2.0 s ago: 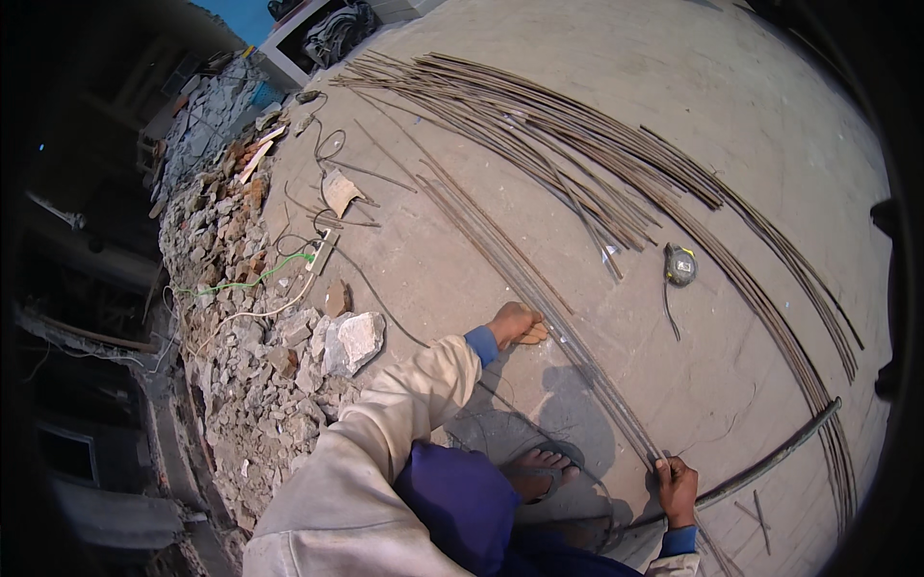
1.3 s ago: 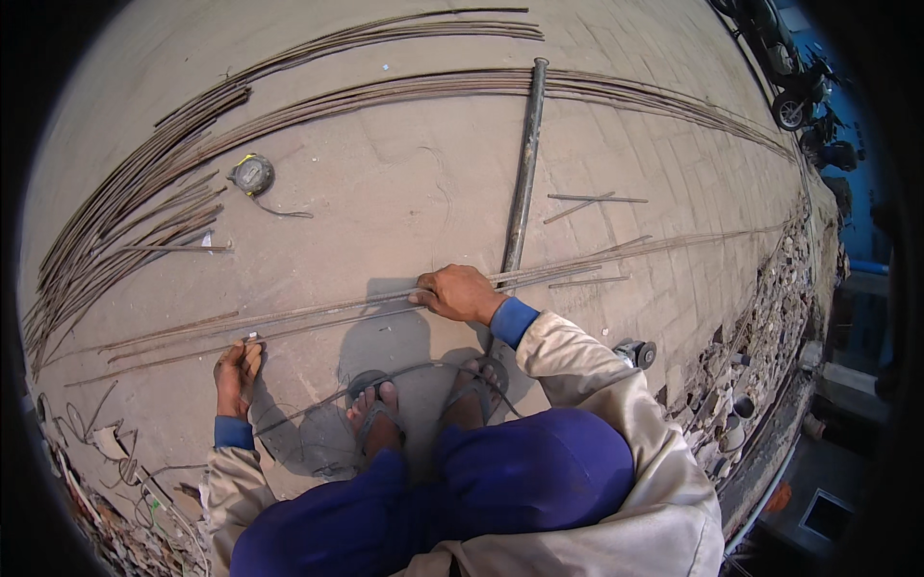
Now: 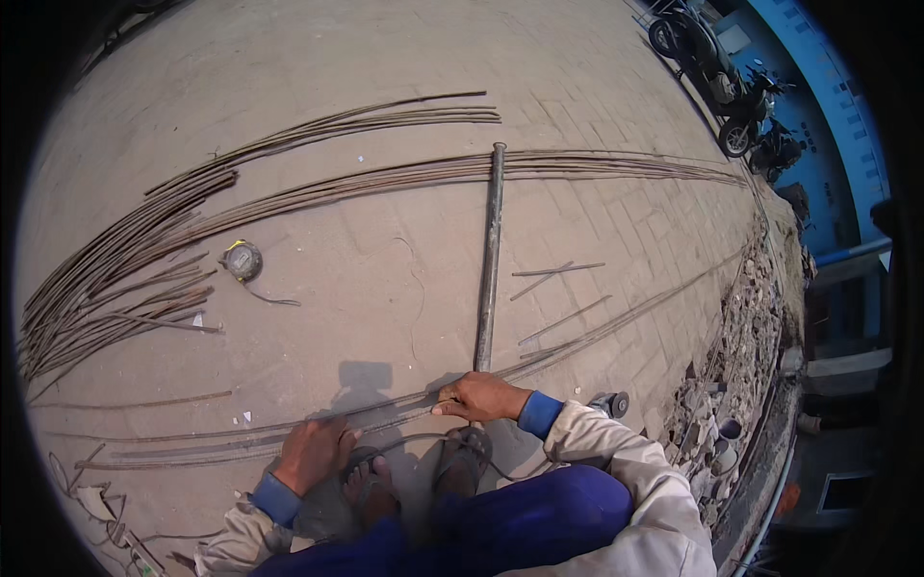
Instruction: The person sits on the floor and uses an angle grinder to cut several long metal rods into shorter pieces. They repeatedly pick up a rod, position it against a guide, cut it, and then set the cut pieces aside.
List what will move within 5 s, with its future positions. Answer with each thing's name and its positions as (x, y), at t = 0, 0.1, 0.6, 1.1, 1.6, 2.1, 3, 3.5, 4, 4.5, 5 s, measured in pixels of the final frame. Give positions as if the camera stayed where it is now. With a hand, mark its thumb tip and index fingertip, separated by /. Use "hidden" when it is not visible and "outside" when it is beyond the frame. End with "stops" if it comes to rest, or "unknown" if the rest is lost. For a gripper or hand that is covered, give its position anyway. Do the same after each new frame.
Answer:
angle grinder: (608, 407) (608, 407) (608, 407) (608, 407) (608, 407) (608, 407) (608, 407) (608, 407) (608, 407) (598, 425) (610, 392)
bunch of long rusty rods: (426, 405) (455, 397) (489, 375) (290, 397) (253, 394) (246, 389) (245, 399) (316, 385) (470, 348) stops
single metal guide rod: (296, 437) (324, 431) (321, 418) (204, 422) (197, 409) (193, 402) (197, 406) (247, 399) (367, 367) (374, 362) (335, 387)
left hand: (360, 438)/(344, 441) (352, 437)/(337, 442) (299, 424)/(283, 428) (169, 415)/(162, 409) (163, 411)/(147, 395) (163, 397)/(146, 408) (166, 405)/(147, 414) (249, 396)/(237, 379) (384, 403)/(402, 372) (398, 385)/(424, 357) (571, 453)/(552, 415)
right hand: (441, 412)/(457, 406) (463, 402)/(487, 397) (509, 372)/(529, 367) (325, 386)/(346, 386) (257, 393)/(271, 390) (241, 395)/(255, 392) (237, 401)/(251, 402) (330, 400)/(329, 384) (603, 419)/(603, 433) (577, 420)/(575, 426) (588, 390)/(574, 385)

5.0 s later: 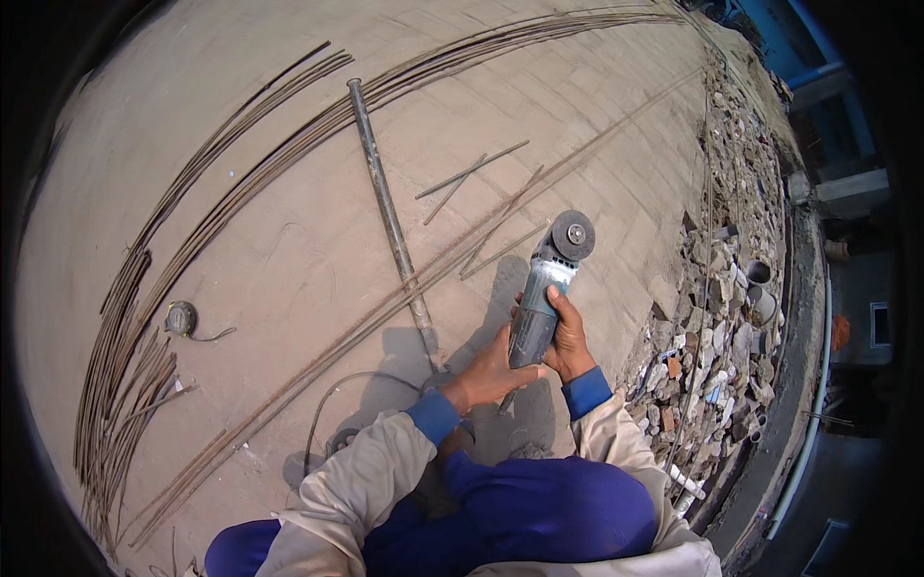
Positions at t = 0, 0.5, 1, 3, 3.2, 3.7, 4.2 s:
angle grinder: (546, 291) (535, 287) (545, 263) (535, 252) stops
left hand: (547, 370)/(520, 330) (534, 370)/(511, 343) (420, 305)/(405, 276) (420, 303)/(408, 286) stops
right hand: (543, 290)/(531, 287) (525, 284)/(526, 287) (532, 269)/(543, 253) (528, 261)/(538, 242) stops

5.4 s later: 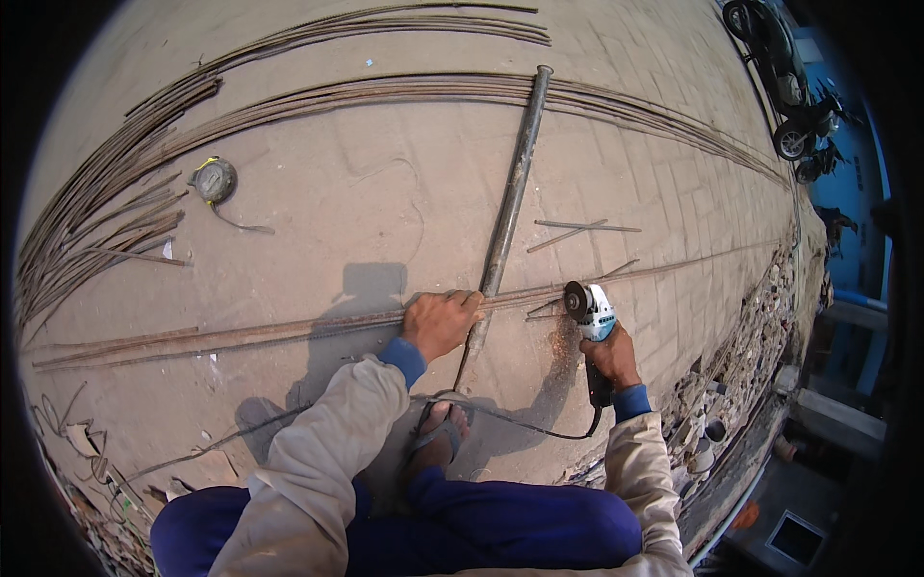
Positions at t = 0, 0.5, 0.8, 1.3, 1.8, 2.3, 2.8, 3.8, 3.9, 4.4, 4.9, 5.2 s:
angle grinder: (596, 338) (599, 330) (599, 332) (600, 329) (599, 324) (599, 332) (600, 330) (586, 392) (585, 396) (584, 401) (570, 409) (572, 412)
bunch of long rusty rods: (469, 304) (466, 305) (466, 303) (467, 303) (468, 304) (466, 304) (466, 304) (702, 307) stops
single metal guide rod: (296, 329) (294, 331) (292, 330) (295, 331) (295, 330) (292, 329) (293, 329) (314, 325) stops
bunch of cut rusty rod pieces: hidden hidden hidden hidden hidden hidden hidden (340, 312) (340, 312) (340, 312) (307, 309) (276, 315)
left hand: (481, 316)/(475, 296) (482, 315)/(476, 296) (483, 315)/(477, 295) (483, 316)/(476, 297) (482, 315)/(476, 296) (483, 316)/(476, 296) (483, 315)/(476, 296) (542, 429)/(528, 411) (541, 436)/(527, 422) (537, 443)/(532, 420) (262, 328)/(258, 312) (268, 327)/(252, 323)
right hand: (585, 344)/(600, 327) (587, 336)/(601, 320) (588, 338)/(602, 322) (588, 335)/(601, 321) (587, 332)/(600, 316) (588, 339)/(600, 324) (588, 336)/(600, 322) (594, 377)/(583, 374) (594, 382)/(584, 379) (596, 388)/(577, 385) (553, 407)/(559, 425) (550, 415)/(552, 440)

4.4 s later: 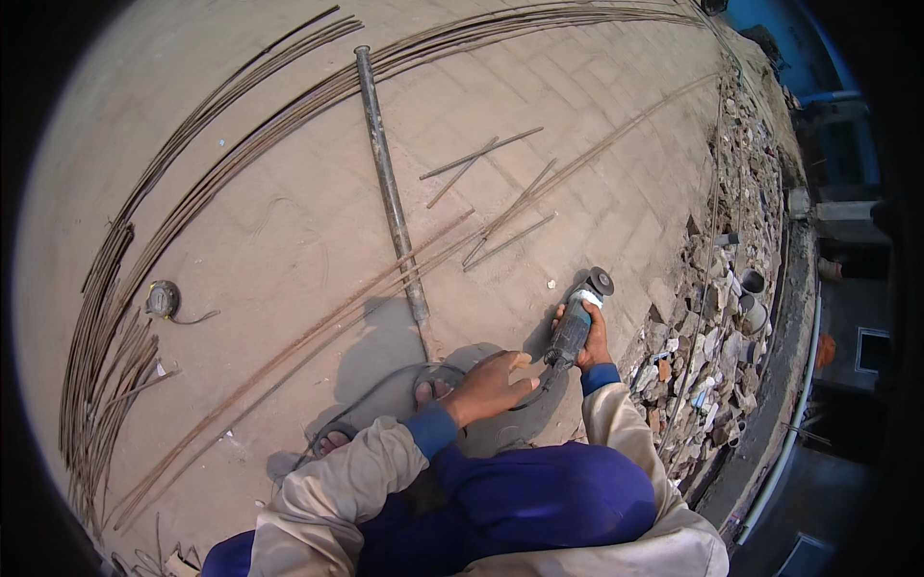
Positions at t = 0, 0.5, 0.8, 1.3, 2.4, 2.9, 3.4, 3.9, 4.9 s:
angle grinder: (577, 317) (573, 331) (572, 333) stops
bunch of long rusty rods: (589, 156) (589, 156) (589, 156) (589, 156) (589, 156) (589, 156) (562, 149) (566, 142) (493, 256)
single metal guide rod: (293, 361) (293, 361) (293, 361) (293, 361) (293, 361) (227, 432) (296, 378) (294, 362) (272, 340)
bunch of cut rusty rod pieces: (293, 346) (280, 359) (262, 376) (237, 401) (106, 469) hidden hidden hidden hidden
left hand: (531, 381)/(522, 360) (250, 391)/(243, 380) (259, 389)/(247, 392) (263, 384)/(256, 395) (111, 475)/(104, 478) (217, 455)/(204, 447) (279, 401)/(274, 388) (259, 384)/(255, 377) (253, 416)/(245, 432)
right hand: (583, 299)/(564, 305) (552, 337)/(573, 351) (551, 347)/(571, 369) (427, 284)/(417, 249) (130, 427)/(137, 412) (228, 410)/(217, 408) (518, 236)/(508, 222) (525, 222)/(516, 213) (375, 338)/(361, 298)

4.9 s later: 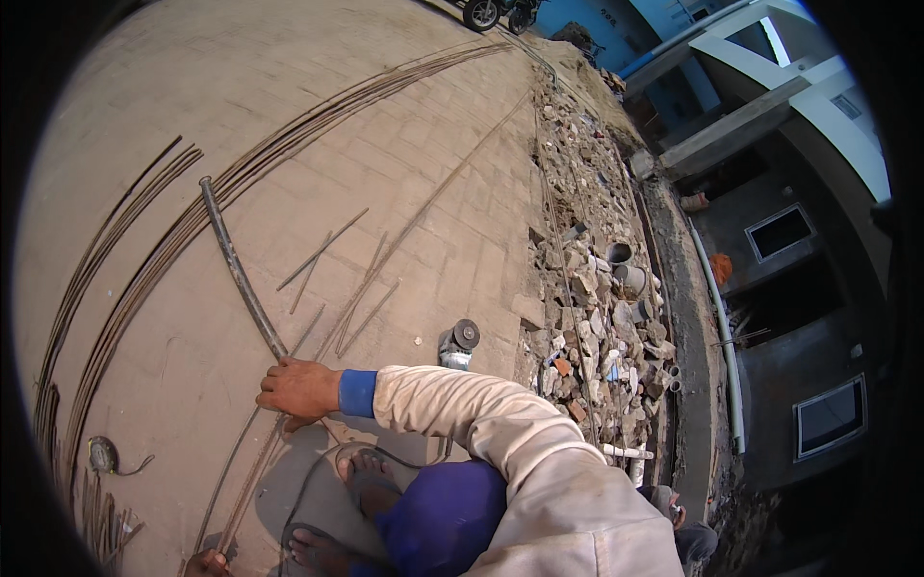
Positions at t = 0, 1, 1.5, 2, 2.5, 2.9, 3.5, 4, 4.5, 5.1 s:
angle grinder: (455, 361) (455, 361) (455, 361) (455, 361) (455, 361) (455, 361) (455, 361) (456, 375) (414, 349) (378, 341)
bunch of long rusty rods: (335, 335) outside (227, 551) (221, 536) (218, 531) (220, 512) (284, 414) (314, 369) (311, 361) (311, 361)
left hand: (220, 545)/(221, 563) outside outside outside outside outside (165, 563)/(150, 570) (254, 490)/(231, 456) (315, 479)/(299, 435) (407, 413)/(387, 396)
right hand: (289, 440)/(263, 409) (203, 572)/(208, 558) (271, 457)/(265, 455) (250, 467)/(251, 460) (244, 470)/(250, 465) (246, 463)/(256, 453) (298, 398)/(295, 386) (458, 373)/(472, 382) (403, 358)/(407, 351) (368, 343)/(358, 342)

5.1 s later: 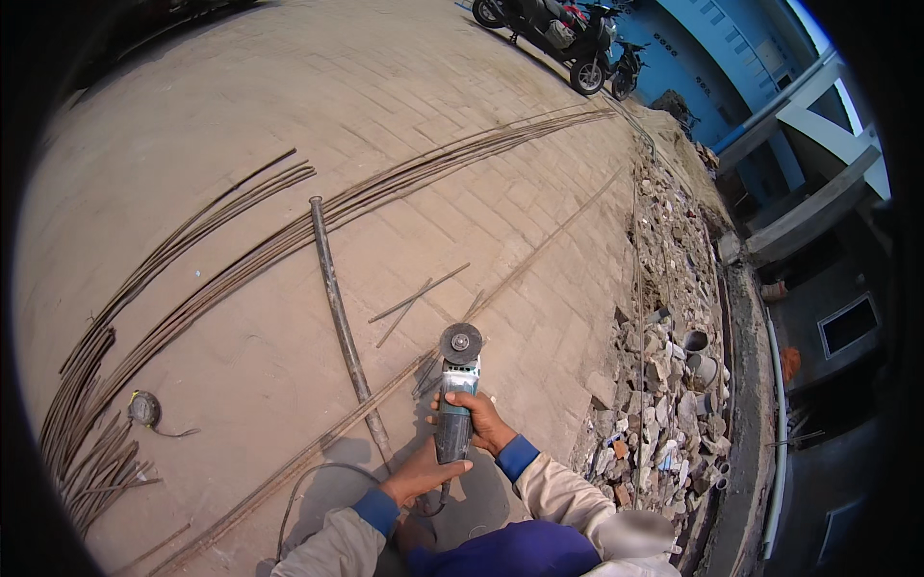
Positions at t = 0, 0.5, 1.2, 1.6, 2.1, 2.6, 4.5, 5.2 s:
angle grinder: (458, 394) (478, 390) (483, 376) stops
single metal guide rod: (282, 473) (282, 473) (273, 491) (275, 497) (277, 501) (277, 502) (253, 480) (253, 480)
left hand: (466, 465)/(450, 444) (473, 458)/(451, 433) (362, 408)/(350, 411) (364, 410)/(355, 419) (367, 409)/(357, 420) (370, 410)/(359, 420) (372, 414)/(362, 423) (374, 411)/(365, 424)
right hand: (447, 392)/(436, 389) (469, 387)/(468, 387) (477, 387)/(483, 374) (473, 386)/(479, 373) (474, 381)/(480, 366) (480, 385)/(483, 371) stops

